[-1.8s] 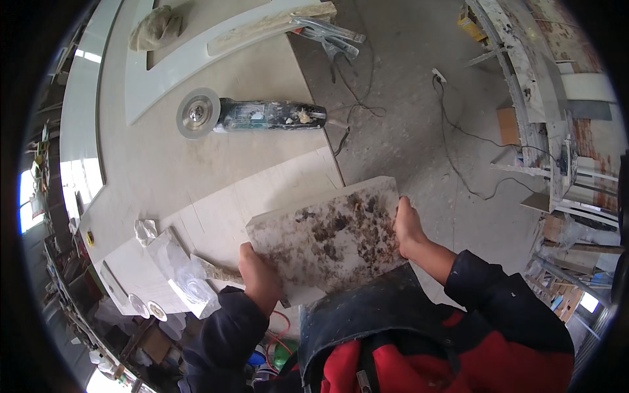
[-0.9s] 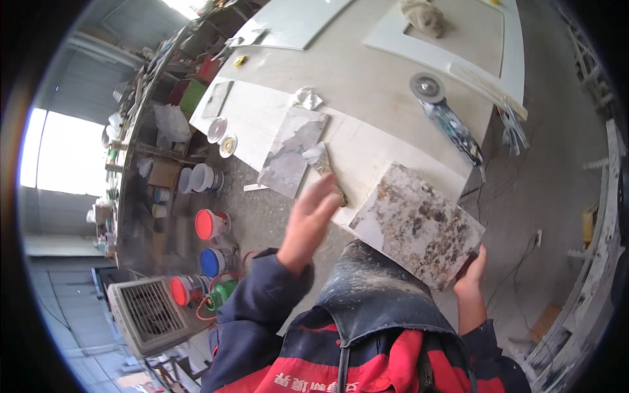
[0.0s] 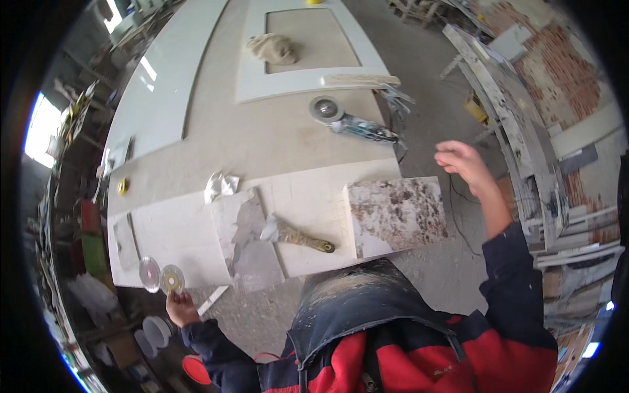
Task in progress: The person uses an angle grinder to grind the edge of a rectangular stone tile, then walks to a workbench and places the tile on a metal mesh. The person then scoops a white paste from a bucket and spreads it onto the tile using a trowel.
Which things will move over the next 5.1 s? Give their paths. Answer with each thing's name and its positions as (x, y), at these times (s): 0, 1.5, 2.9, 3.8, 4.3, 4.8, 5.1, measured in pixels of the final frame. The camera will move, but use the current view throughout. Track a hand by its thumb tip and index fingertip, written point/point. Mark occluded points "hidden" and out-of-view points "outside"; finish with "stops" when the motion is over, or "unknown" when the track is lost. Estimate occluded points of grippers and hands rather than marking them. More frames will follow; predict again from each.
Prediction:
teal angle grinder: (359, 126) (478, 164) (471, 200) (488, 190) (487, 166) (470, 142) (459, 135)
plain silver grinding disc: (325, 109) (473, 123) (458, 147) (467, 153) (457, 141) (437, 116) (419, 118)
toothed cutting disc with yellow and blue labels: (172, 280) (379, 149) stops
small metal lock nut: (325, 108) (475, 123) hidden (483, 150) (471, 135) (451, 107) (435, 107)
left hand: (168, 291)/(171, 288) (348, 148)/(324, 135) (469, 145)/(451, 140) (481, 153)/(474, 150) (469, 140)/(463, 137) (445, 115)/(440, 106) (431, 114)/(424, 109)
right hand: (441, 155)/(437, 148) (482, 137)/(464, 138) (473, 175)/(459, 165) (478, 159)/(468, 174) (473, 141)/(466, 154) (453, 117)/(446, 131) (436, 112)/(432, 128)

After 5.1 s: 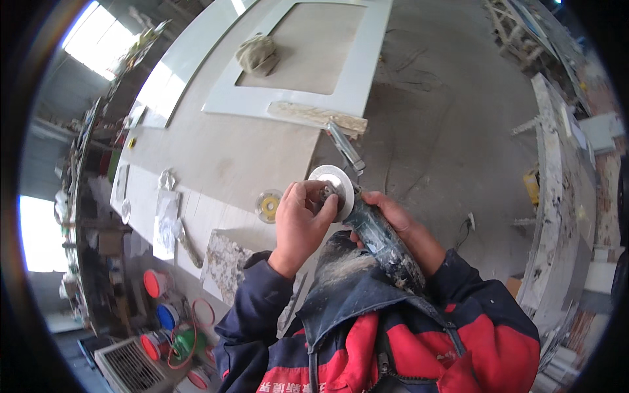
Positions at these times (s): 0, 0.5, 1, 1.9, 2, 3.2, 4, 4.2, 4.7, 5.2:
teal angle grinder: (379, 239) (382, 217) (408, 201) (419, 199) (419, 201) (380, 300) (393, 293) (399, 291) (402, 288) (407, 290)
plain silver grinding disc: (331, 191) (322, 185) (257, 165) stops
toothed cutting disc with yellow and blue labels: (269, 206) (269, 206) (269, 206) (297, 206) (302, 209) (332, 270) (344, 264) (353, 265) (354, 263) (364, 259)
small metal lock nut: (327, 192) hidden hidden hidden hidden hidden hidden hidden (355, 267) (360, 272)
left hand: (329, 197)/(319, 187) (300, 194)/(304, 200) (261, 190)/(262, 200) (295, 215)/(290, 223) (297, 214)/(293, 223) (314, 279)/(315, 292) (313, 285)/(315, 273) (349, 277)/(358, 268) (358, 278)/(357, 272) (366, 281)/(362, 273)
right hand: (366, 191)/(345, 211) (358, 172)/(343, 197) (396, 159)/(380, 182) (399, 163)/(387, 186) (399, 164)/(388, 187) (367, 256)/(340, 278) (376, 255)/(354, 276) (380, 253)/(358, 274) (382, 249)/(361, 272) (394, 248)/(373, 273)

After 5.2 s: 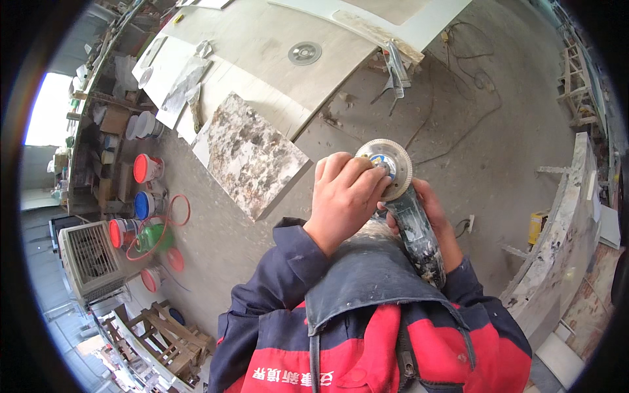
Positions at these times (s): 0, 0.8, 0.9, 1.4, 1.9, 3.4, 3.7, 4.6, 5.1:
teal angle grinder: (413, 226) (421, 235) (422, 233) (427, 225) (431, 217) (429, 202) (410, 204) (338, 236) (336, 230)
toothed cutting disc with yellow and blue labels: (383, 169) (391, 173) (392, 173) (390, 166) (390, 162) (419, 139) (437, 126) (320, 182) (318, 179)
small metal lock nut: (379, 170) (393, 172) (394, 172) (396, 165) (388, 163) (419, 140) (436, 126) hidden hidden
left hand: (380, 186)/(383, 169) (387, 186)/(394, 174) (388, 186)/(394, 175) (382, 175)/(388, 152) (376, 169)/(392, 148) (414, 183)/(396, 135) (367, 274)/(374, 204) (291, 138)/(292, 132) (291, 137)/(292, 133)
right hand: (416, 174)/(384, 192) (425, 182)/(394, 197) (425, 181)/(394, 197) (425, 173)/(398, 189) (424, 169)/(401, 185) (450, 166)/(418, 159) (456, 160)/(426, 152) (336, 204)/(346, 178) (334, 202)/(345, 176)

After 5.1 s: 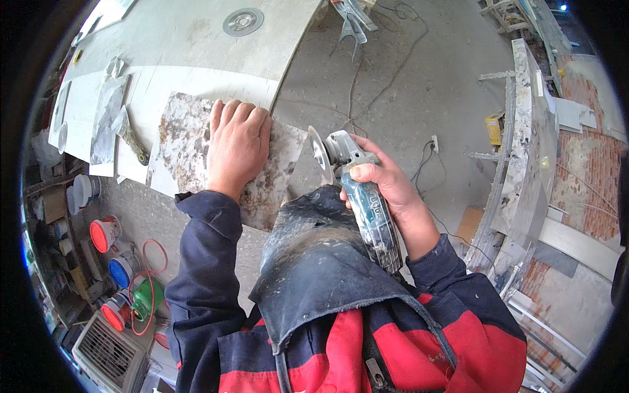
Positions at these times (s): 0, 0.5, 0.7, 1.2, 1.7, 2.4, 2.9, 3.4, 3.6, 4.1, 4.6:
left hand: (267, 119)/(264, 115) (267, 120)/(263, 117) (267, 120)/(264, 118) (268, 121)/(265, 117) (268, 122)/(264, 119) (265, 124)/(262, 119) (257, 127)/(256, 120) stops
right hand: (358, 173)/(344, 141) (356, 171)/(343, 138) (354, 170)/(343, 138) (356, 169)/(344, 137) (356, 169)/(343, 137) (349, 169)/(336, 143) (344, 167)/(328, 143) (345, 165)/(325, 146) (344, 167)/(325, 149) (340, 166)/(324, 146) (336, 166)/(324, 150)

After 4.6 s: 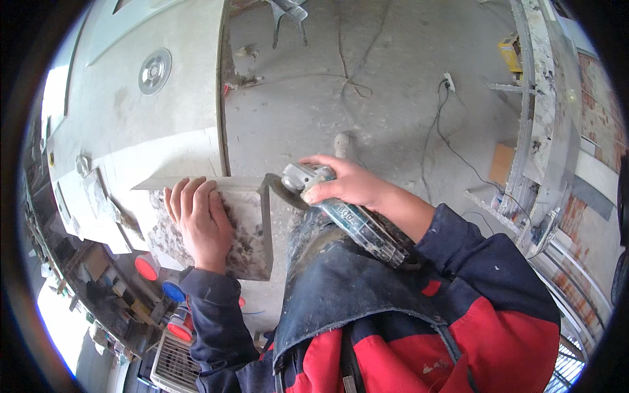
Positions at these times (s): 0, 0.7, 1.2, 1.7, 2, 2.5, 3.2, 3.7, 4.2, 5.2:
right hand: (308, 198)/(298, 168) (304, 199)/(295, 165) (305, 204)/(294, 166) (307, 204)/(294, 168) (306, 206)/(293, 168) (307, 209)/(292, 169) (306, 208)/(290, 169) (304, 212)/(288, 170) (306, 212)/(291, 168) (308, 205)/(295, 166)

